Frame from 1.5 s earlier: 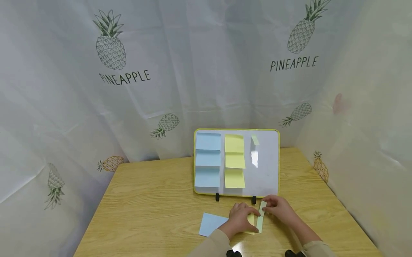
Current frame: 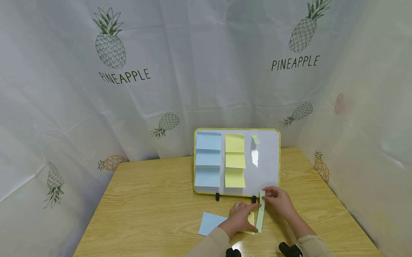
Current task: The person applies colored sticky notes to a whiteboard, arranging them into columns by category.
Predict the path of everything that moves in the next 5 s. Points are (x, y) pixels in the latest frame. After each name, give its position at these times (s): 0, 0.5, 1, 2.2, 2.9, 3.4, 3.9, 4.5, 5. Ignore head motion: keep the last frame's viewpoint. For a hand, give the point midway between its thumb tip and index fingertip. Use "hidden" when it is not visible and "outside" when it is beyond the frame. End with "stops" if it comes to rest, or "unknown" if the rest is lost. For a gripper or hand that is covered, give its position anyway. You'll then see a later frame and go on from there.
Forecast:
narrow light green sticky note: (262, 199) (263, 188) (261, 178) (256, 157) stops
left hand: (263, 222) (263, 223) (260, 206) (252, 153) (254, 155) (254, 153) (256, 152) (257, 154) (261, 158)
right hand: (266, 197) (269, 188) (268, 181) (260, 162) (259, 160) (259, 161) (258, 162) (261, 167) (268, 178)

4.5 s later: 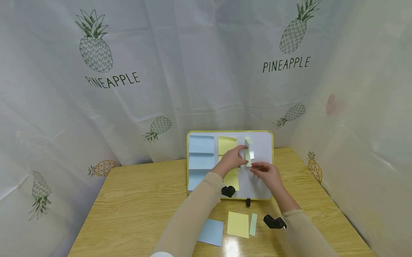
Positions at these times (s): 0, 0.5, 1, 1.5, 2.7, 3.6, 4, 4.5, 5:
left hand: (250, 156) (254, 160) (256, 176) (253, 194) (253, 235) (252, 235) (253, 233) (254, 231) (255, 229)
right hand: (254, 169) (261, 180) (261, 189) (259, 205) (257, 232) (255, 229) (255, 228) (255, 225) (255, 221)

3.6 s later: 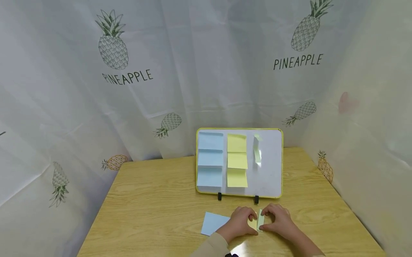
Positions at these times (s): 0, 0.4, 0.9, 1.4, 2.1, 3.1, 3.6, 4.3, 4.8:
narrow light green sticky note: hidden hidden (262, 219) (262, 215) (264, 211) (265, 203) (266, 200) (266, 199) (267, 195)
left hand: (260, 232) (261, 230) (262, 228) (263, 226) (264, 225) (265, 223) stops
right hand: (263, 226) (263, 225) (263, 222) (264, 218) (265, 214) (268, 204) (268, 201) (269, 198) (271, 195)

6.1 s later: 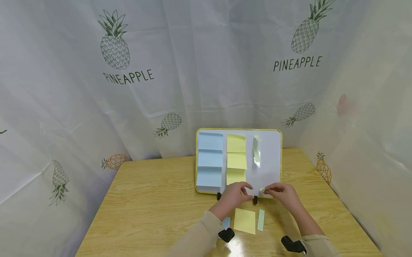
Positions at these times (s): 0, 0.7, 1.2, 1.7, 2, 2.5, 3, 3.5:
narrow light green sticky note: (263, 191) (259, 182) (258, 177) stops
left hand: (256, 197) (252, 179) (249, 172) (252, 174) (255, 177) (257, 176) (258, 173) (260, 173)
right hand: (269, 193) (263, 189) (263, 183) stops

